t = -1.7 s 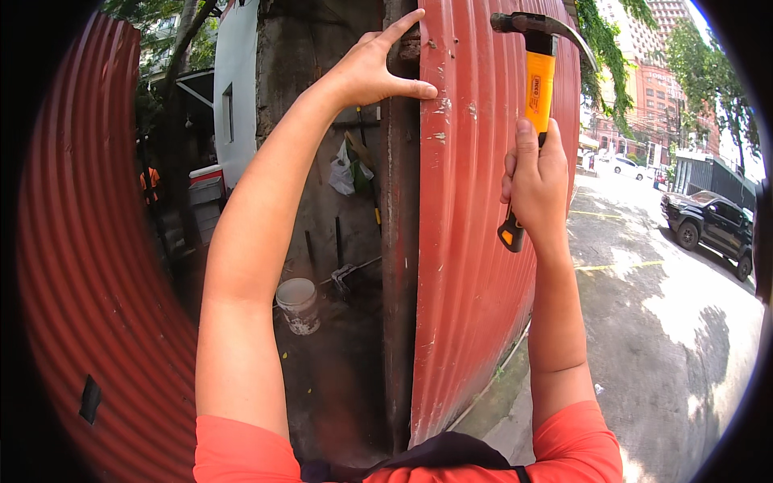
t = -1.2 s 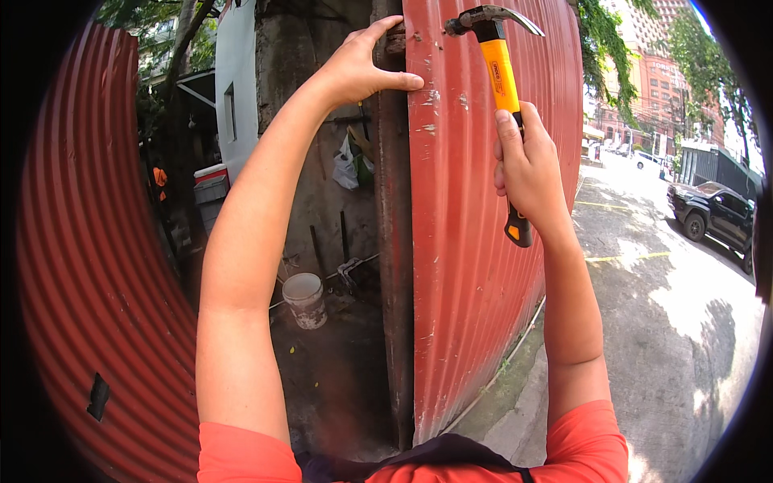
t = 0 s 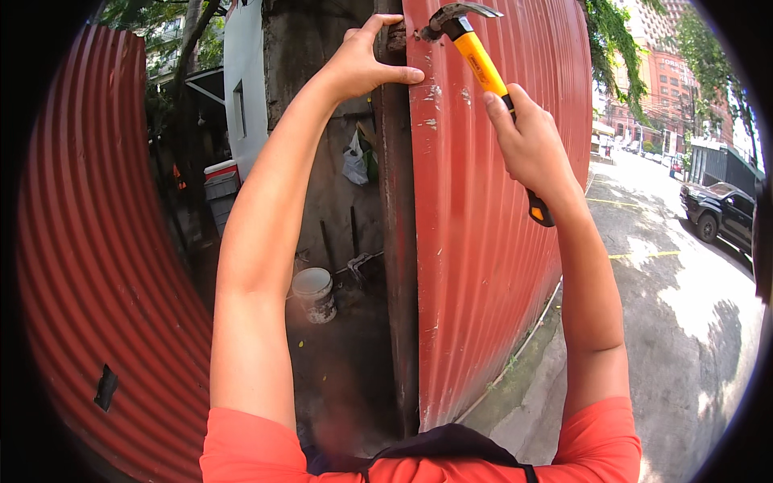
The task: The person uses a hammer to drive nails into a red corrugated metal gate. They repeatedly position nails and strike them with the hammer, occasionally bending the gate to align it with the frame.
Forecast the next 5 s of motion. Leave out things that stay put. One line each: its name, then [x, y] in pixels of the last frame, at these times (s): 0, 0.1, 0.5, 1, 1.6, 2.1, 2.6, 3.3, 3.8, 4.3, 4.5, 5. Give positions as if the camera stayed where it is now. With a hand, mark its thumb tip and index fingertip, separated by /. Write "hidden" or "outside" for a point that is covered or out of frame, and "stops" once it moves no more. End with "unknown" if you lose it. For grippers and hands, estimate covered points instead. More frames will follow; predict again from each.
claw hammer with yellow and black handle: [496, 94] [540, 68] [551, 74] [503, 92] [462, 106] [523, 92] [604, 252] [532, 419] [504, 456] [491, 478] outside outside
left hand: [424, 79]/[400, 17] [426, 80]/[400, 17] [429, 81]/[402, 18] [423, 82]/[399, 17] [429, 83]/[403, 19] [427, 83]/[398, 17] [424, 60]/[366, 17] [407, 63]/[377, 61] [405, 66]/[400, 73] [311, 246]/[311, 250] [339, 322]/[336, 327] [431, 144]/[482, 170]
right hand: [492, 91]/[507, 112] [516, 74]/[521, 98] [506, 85]/[510, 104] [500, 95]/[509, 116] [465, 110]/[482, 120] [479, 100]/[490, 115] [587, 259]/[576, 262] [494, 457]/[494, 464] [493, 461]/[494, 467] outside outside outside

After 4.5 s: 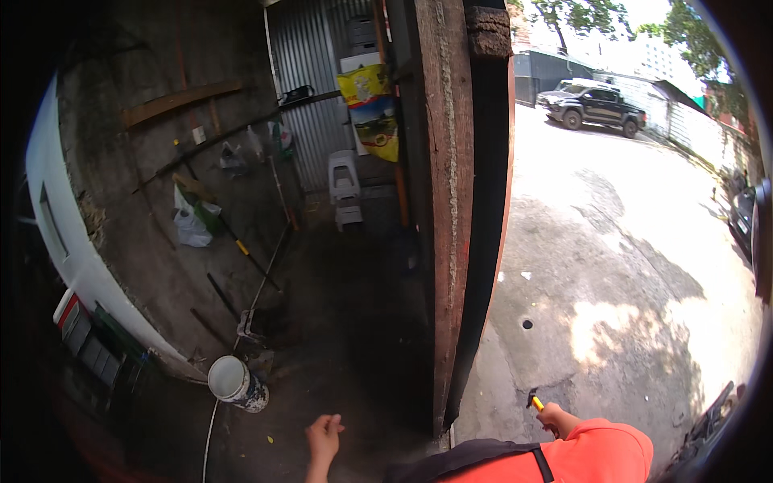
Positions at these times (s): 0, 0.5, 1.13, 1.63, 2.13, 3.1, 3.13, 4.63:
claw hammer with yellow and black handle: [541, 408] [538, 451] [575, 344] [548, 187] [586, 184] [537, 179] [532, 174] [565, 206]
left hand: [338, 414]/[337, 419] [403, 178]/[449, 186] [341, 66]/[400, 80] outside outside [484, 40]/outside [477, 40]/outside [383, 2]/[288, 3]
right hand: [537, 416]/[542, 419] [529, 460]/[536, 463] [572, 346]/[565, 354] [539, 211]/[564, 152] [580, 196]/[600, 150] [541, 198]/[545, 150] [536, 192]/[536, 145] [567, 212]/[568, 180]

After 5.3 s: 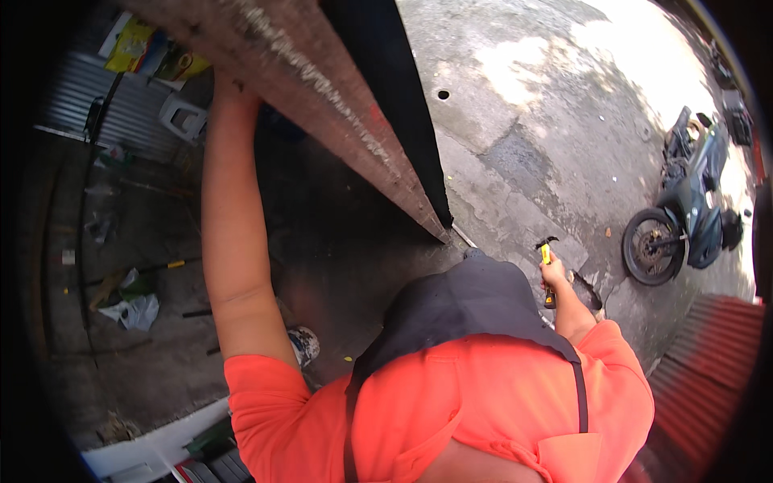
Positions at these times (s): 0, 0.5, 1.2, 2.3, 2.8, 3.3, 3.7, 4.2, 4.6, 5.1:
claw hammer with yellow and black handle: [547, 264] [521, 325] [514, 316] [503, 164] outside outside outside outside outside outside
right hand: [541, 265]/[549, 247] [513, 326]/[524, 312] [502, 314]/[517, 299] [497, 172]/[507, 140] outside outside outside outside outside [500, 7]/outside

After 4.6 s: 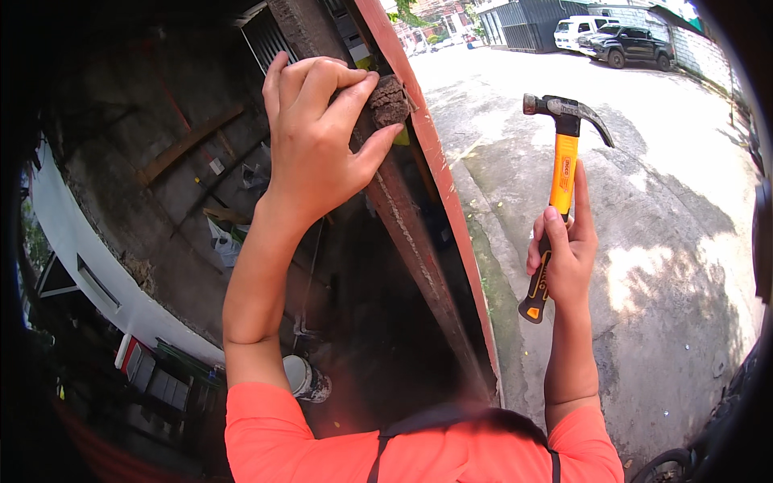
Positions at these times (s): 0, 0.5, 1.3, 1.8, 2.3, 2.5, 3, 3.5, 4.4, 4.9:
claw hammer with yellow and black handle: [560, 204] [549, 210] [589, 230] [599, 245] [543, 426] [537, 440] [517, 476] outside [617, 432] [591, 445]
left hand: [386, 125]/[375, 81] [397, 123]/[371, 59] [307, 74]/[339, 53] [293, 77]/[362, 54] [330, 145]/[327, 128] [354, 220]/[358, 218] [429, 348]/[432, 343] [426, 421]/[428, 418] [505, 421]/[506, 426] [513, 427]/[515, 431]
right hand: [552, 211]/[576, 166] [536, 226]/[560, 169] [574, 243]/[610, 198] [585, 250]/[615, 213] [536, 430]/[543, 424] outside [500, 482]/outside outside [612, 439]/[614, 441] [589, 452]/[592, 452]

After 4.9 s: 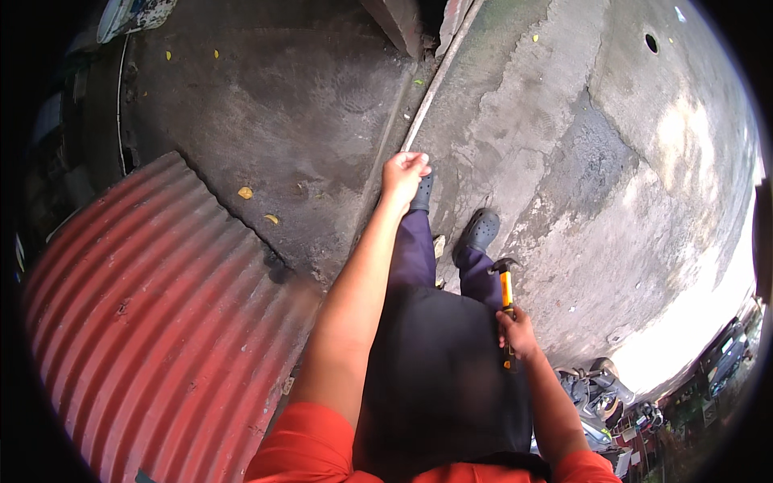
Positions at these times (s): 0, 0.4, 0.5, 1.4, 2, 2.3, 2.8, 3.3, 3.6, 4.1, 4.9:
claw hammer with yellow and black handle: [507, 304] [505, 316] [504, 317] [506, 320] [499, 317] [500, 318] [503, 317] [632, 286] [648, 341] hidden hidden
left hand: [425, 149]/[425, 157] [441, 28]/[444, 31] [437, 30]/[439, 32] [437, 34]/[439, 35] [433, 33]/[435, 37] [432, 35]/[436, 36] [486, 82]/[486, 85] [532, 335]/[518, 329] [528, 421]/[516, 397] unknown
right hand: [497, 313]/[499, 316] [492, 324]/[492, 322] [491, 325]/[491, 322] [492, 327]/[493, 324] [487, 325]/[487, 323] [488, 324]/[488, 322] [492, 323]/[493, 322] [573, 318]/[595, 307] [562, 386]/[597, 364] unknown

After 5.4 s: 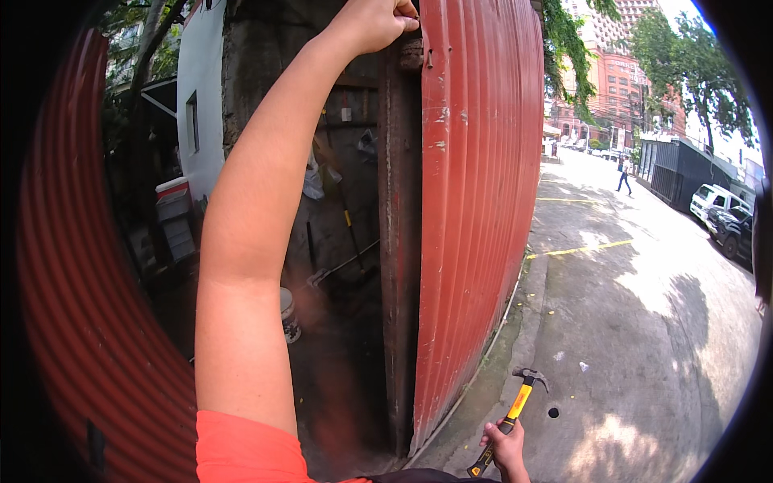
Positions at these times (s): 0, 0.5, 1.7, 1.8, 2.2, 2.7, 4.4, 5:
claw hammer with yellow and black handle: [513, 413] [516, 409] [521, 401] [523, 399] [524, 396] [527, 390] [490, 116] [503, 112]
left hand: [415, 21]/[412, 17] [420, 35]/[418, 28] [428, 17]/[428, 13] [427, 16]/[427, 11] [429, 22]/[429, 13] [433, 25]/[443, 20] [418, 45]/[427, 32] [399, 31]/[437, 30]
right hand: [488, 424]/[500, 423] [491, 420]/[502, 418] [497, 412]/[508, 410] [498, 411]/[509, 409] [500, 406]/[512, 405] [501, 397]/[514, 396] [485, 124]/[501, 82] [496, 123]/[515, 79]

